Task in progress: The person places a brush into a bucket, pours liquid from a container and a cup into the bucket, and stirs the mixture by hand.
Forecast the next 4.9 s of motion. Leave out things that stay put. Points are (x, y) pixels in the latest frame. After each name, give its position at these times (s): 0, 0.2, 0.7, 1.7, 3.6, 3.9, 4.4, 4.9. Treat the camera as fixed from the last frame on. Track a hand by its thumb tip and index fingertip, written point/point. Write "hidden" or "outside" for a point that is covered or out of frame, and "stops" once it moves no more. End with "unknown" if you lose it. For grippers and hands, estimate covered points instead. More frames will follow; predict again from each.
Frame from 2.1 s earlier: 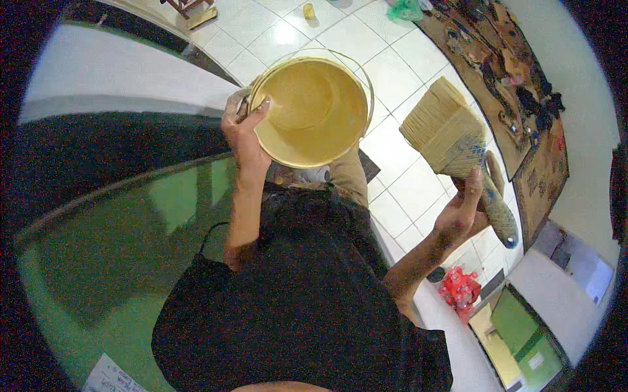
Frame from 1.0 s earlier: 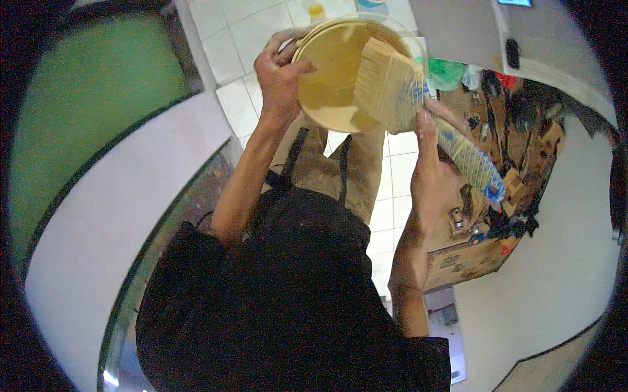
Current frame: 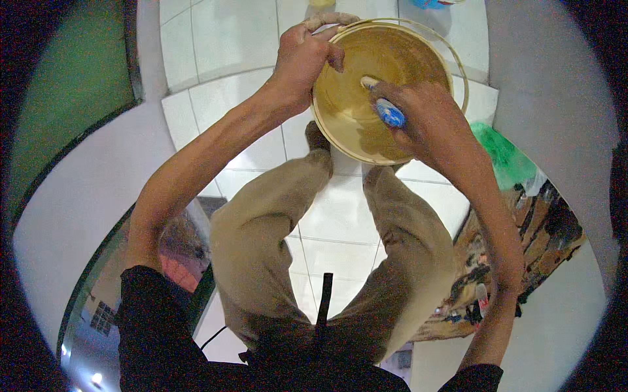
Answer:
yellow paint-coated bucket with wire handle: (382, 93) (400, 67) (386, 23) (387, 31) stops
wide paintbrush with blue handle: (381, 100) (405, 68) (416, 28) (402, 31) (385, 46) stops
blue and red labelled paint tub: (432, 3) (432, 3) (432, 3) outside (353, 46) (344, 51) (347, 49) (341, 50)
left hand: (342, 60)/(356, 25) (390, 49)/(395, 30) (399, 12)/outside (383, 14)/(382, 6) (337, 40)/(335, 38) (337, 44)/(334, 40) (342, 44)/(336, 39) (337, 43)/(332, 38)
right hand: (396, 120)/(382, 93) (413, 80)/(406, 69) (462, 13)/(461, 10) (448, 12)/(441, 12) (379, 50)/(386, 42) (374, 54)/(383, 43) stops

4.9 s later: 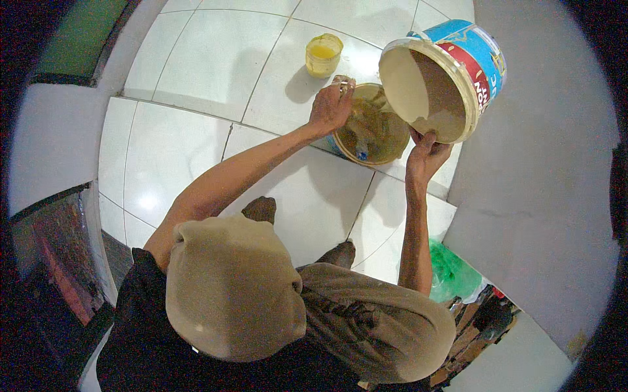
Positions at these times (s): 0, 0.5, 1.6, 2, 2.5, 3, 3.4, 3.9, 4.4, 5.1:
blue and red labelled paint tub: (443, 80) (447, 75) (445, 59) (435, 55) (469, 85) (497, 114) (516, 121) (509, 111) (497, 94) (450, 85)
left hand: (354, 93)/(345, 82) (360, 90)/(352, 87) (361, 78)/(354, 80) (354, 77)/(346, 65) (409, 134)/(406, 98) (484, 204)/(477, 179) (445, 189)/(454, 162) (423, 133)/(451, 130) (432, 103)/(446, 113) (364, 62)/(378, 48)
right hand: (440, 128)/(443, 119) (439, 127)/(447, 117) (459, 100)/(446, 97) (454, 93)/(436, 94) (480, 124)/(465, 121) (504, 150)/(497, 146) (519, 154)/(506, 149) (517, 127)/(508, 125) (503, 102)/(495, 97) (505, 150)/(497, 144)

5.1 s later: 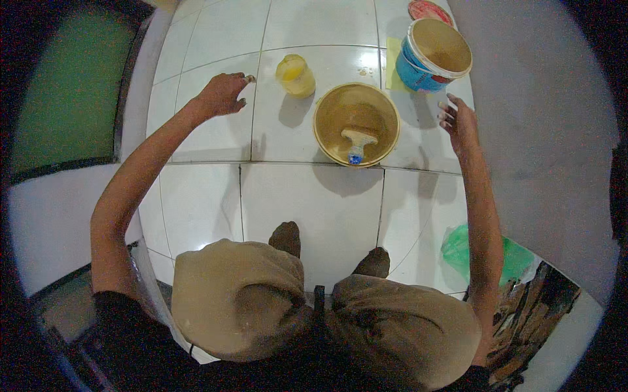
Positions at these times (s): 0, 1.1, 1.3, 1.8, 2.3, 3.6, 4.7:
yellow-stained plastic cup: (295, 76) (263, 64) (258, 73) (255, 94) (250, 114) (276, 139) (310, 136)
left hand: (239, 101)/(248, 80) (273, 74)/(261, 65) (269, 83)/(259, 69) (270, 106)/(258, 92) (268, 132)/(255, 114) (267, 160)/(259, 121) (277, 149)/(287, 107)
right hand: (456, 99)/(448, 98) (333, 92)/(318, 81) (341, 94)/(325, 83) (383, 122)/(377, 112) (435, 200)/(430, 191) (403, 259)/(399, 249) (395, 255)/(391, 245)

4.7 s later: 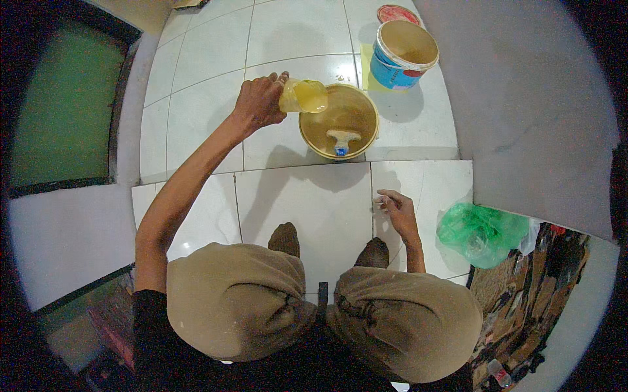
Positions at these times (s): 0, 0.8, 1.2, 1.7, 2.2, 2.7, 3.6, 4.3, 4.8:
yellow-stained plastic cup: (302, 96) (304, 95) (303, 95) (302, 96) (300, 99) (299, 96) (293, 94) (281, 79) (244, 71)
right hand: (386, 199)/(381, 193) (383, 199)/(377, 193) (384, 197)/(378, 193) (384, 201)/(378, 195) (385, 203)/(379, 199) (380, 204)/(374, 198) (359, 198)/(353, 194) (348, 179)/(343, 176) (279, 107)/(272, 104)

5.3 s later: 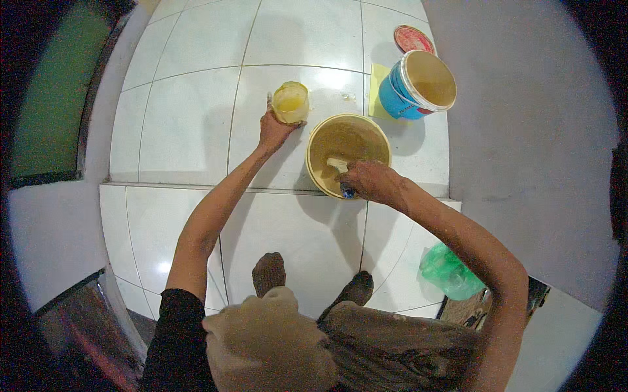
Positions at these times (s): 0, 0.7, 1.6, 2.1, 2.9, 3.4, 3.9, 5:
wide paintbrush with blue handle: (341, 173) (405, 211) (363, 220) (372, 232) (356, 220) (348, 239) (352, 212) (359, 185)
yellow-stained plastic cup: (290, 103) (297, 116) stops
left hand: (302, 123)/(283, 103) (342, 150)/(339, 136) (325, 214)/(327, 197) (323, 207)/(332, 195) (318, 202)/(324, 189) (316, 196)/(312, 200) (325, 201)/(332, 191) (326, 199)/(314, 199)
right hand: (356, 185)/(345, 181) (410, 201)/(408, 194) (376, 231)/(376, 228) (368, 232)/(367, 224) (361, 226)/(362, 212) (355, 236)/(354, 231) (358, 217)/(356, 213) (365, 198)/(367, 196)

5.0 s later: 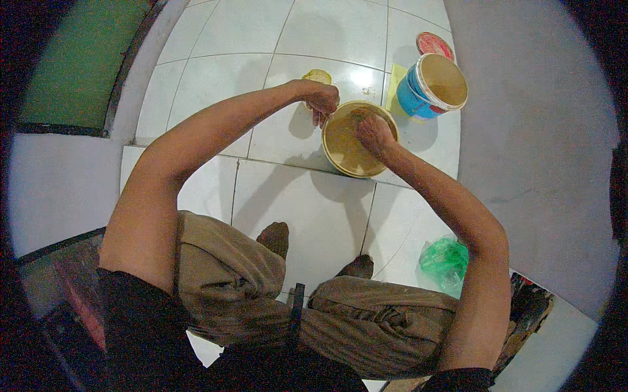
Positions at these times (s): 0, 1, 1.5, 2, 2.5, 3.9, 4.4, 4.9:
wide paintbrush with blue handle: (359, 122) (366, 147) (365, 148) (368, 135) (358, 152) (374, 151) (371, 156) (365, 150)
left hand: (331, 115)/(322, 118) (346, 122)/(346, 113) (339, 123)/(339, 115) (336, 120)/(326, 127) (341, 123)/(342, 117) (342, 124)/(334, 128) (347, 123)/(334, 123) (345, 121)/(332, 120)
right hand: (363, 132)/(366, 133) (374, 157)/(372, 153) (360, 144)/(362, 138) (369, 147)/(368, 141) (365, 151)/(364, 149) (375, 149)/(375, 149) (369, 159)/(371, 156) (357, 155)/(363, 154)

